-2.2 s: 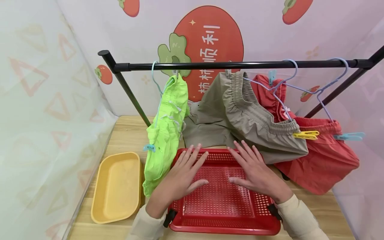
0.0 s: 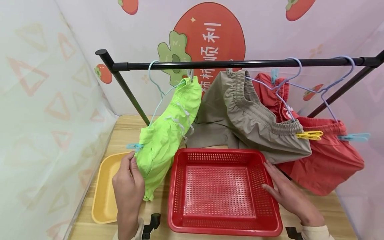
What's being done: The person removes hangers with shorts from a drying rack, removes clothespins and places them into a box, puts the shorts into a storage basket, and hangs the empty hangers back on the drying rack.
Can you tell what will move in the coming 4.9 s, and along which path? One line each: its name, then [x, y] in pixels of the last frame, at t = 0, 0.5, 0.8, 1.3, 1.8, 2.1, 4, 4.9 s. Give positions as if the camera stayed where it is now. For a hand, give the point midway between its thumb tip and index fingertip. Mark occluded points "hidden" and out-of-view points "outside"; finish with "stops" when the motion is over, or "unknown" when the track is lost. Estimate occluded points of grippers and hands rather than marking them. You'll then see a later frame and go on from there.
neon green shorts: [166, 135] [164, 136] [164, 137] [166, 138] [169, 138] [169, 136] [225, 172] [210, 177]
mint green hanger: [163, 95] [162, 95] [161, 95] [157, 94] [163, 94] [162, 90] [218, 124] [215, 143]
turquoise clothespin: [135, 147] [129, 147] [127, 147] [117, 149] [120, 146] [117, 146] [155, 151] [156, 158]
gray clothespin: [190, 75] [193, 77] [195, 78] [199, 76] [209, 79] [210, 75] [294, 131] [271, 151]
left hand: [134, 157] [128, 157] [126, 158] [119, 161] [119, 157] [118, 156] [152, 161] [152, 166]

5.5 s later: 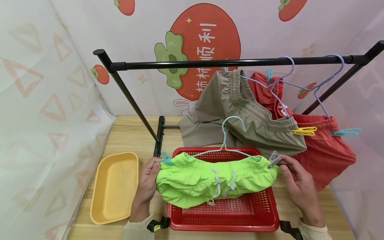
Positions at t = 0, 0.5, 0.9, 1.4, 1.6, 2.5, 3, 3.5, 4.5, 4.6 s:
turquoise clothespin: [166, 159] [164, 160] [166, 160] [170, 160] [171, 164] [168, 163] [165, 161] [140, 165] [126, 186] [131, 185]
gray clothespin: [274, 159] [273, 160] [273, 158] [276, 159] [277, 160] [276, 162] [277, 160] [284, 159] stops
left hand: [161, 165] [160, 167] [162, 166] [169, 166] [170, 165] [165, 161] [160, 159] [135, 164] [118, 181] [119, 179]
right hand: [282, 161] [277, 166] [275, 169] [280, 169] [280, 170] [279, 172] [280, 170] [288, 170] [285, 168] [285, 168]

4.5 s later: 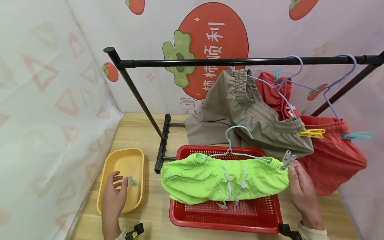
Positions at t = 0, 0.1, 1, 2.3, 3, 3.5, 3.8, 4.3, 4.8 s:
mint green hanger: [230, 151] [229, 151] [224, 148] [220, 151] [222, 152] [221, 151] [223, 151] [226, 151] [226, 150]
gray clothespin: [288, 159] [287, 160] [282, 158] [284, 159] [285, 164] [284, 165] [284, 163] [248, 172] [146, 161]
left hand: [123, 175] [125, 173] [254, 194] [288, 160] [288, 165] [287, 166] [288, 167] [252, 172] [145, 163]

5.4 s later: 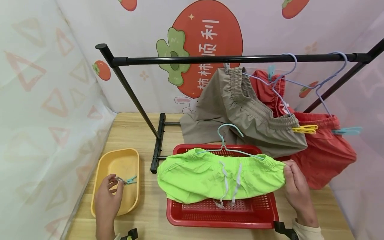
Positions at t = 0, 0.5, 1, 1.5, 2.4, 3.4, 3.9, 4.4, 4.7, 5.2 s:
mint green hanger: [224, 148] [224, 148] [227, 150] [224, 148] [223, 150] [222, 152] [216, 152] [209, 149] [210, 141] [227, 151]
gray clothespin: [121, 181] [125, 184] [131, 188] stops
left hand: [116, 179] [149, 168] [166, 165] [168, 167] [177, 168] [181, 165] [176, 165] [170, 165] [166, 165] [177, 167]

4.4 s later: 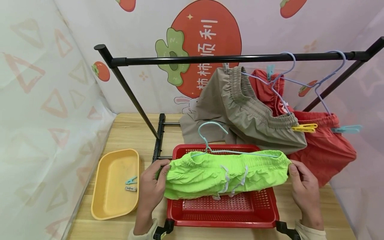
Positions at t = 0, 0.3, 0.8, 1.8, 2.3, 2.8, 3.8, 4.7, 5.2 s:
neon green shorts: [226, 174] [223, 173] [221, 178] [212, 184] [210, 186] stops
mint green hanger: [209, 149] [210, 141] [227, 150] [245, 151] [262, 168] [274, 165] [276, 167] [261, 145] [246, 144]
left hand: [170, 165] [166, 165] [176, 167] [193, 171] [204, 177] [206, 179] [197, 179] [210, 193] [196, 186]
right hand: [290, 165] [288, 165] [276, 168] [243, 177] [232, 172] [247, 169] [236, 171] [236, 174] [235, 180]

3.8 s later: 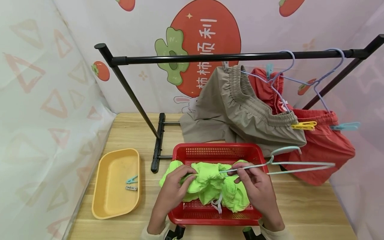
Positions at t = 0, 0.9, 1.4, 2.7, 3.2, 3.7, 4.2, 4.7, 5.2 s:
neon green shorts: [210, 183] [210, 183] [210, 186] [211, 188] [212, 188] [214, 187] [218, 188] stops
mint green hanger: [276, 165] [261, 143] [246, 143] [217, 111] [210, 105] [210, 107] [206, 107] stops
left hand: [198, 177] [211, 191] [196, 184] [174, 185] [178, 183] [187, 184] [195, 188] [197, 185] [192, 182]
right hand: [236, 169] [236, 172] [235, 178] [216, 125] [209, 114] [211, 118] [225, 133] [284, 144] [310, 137]

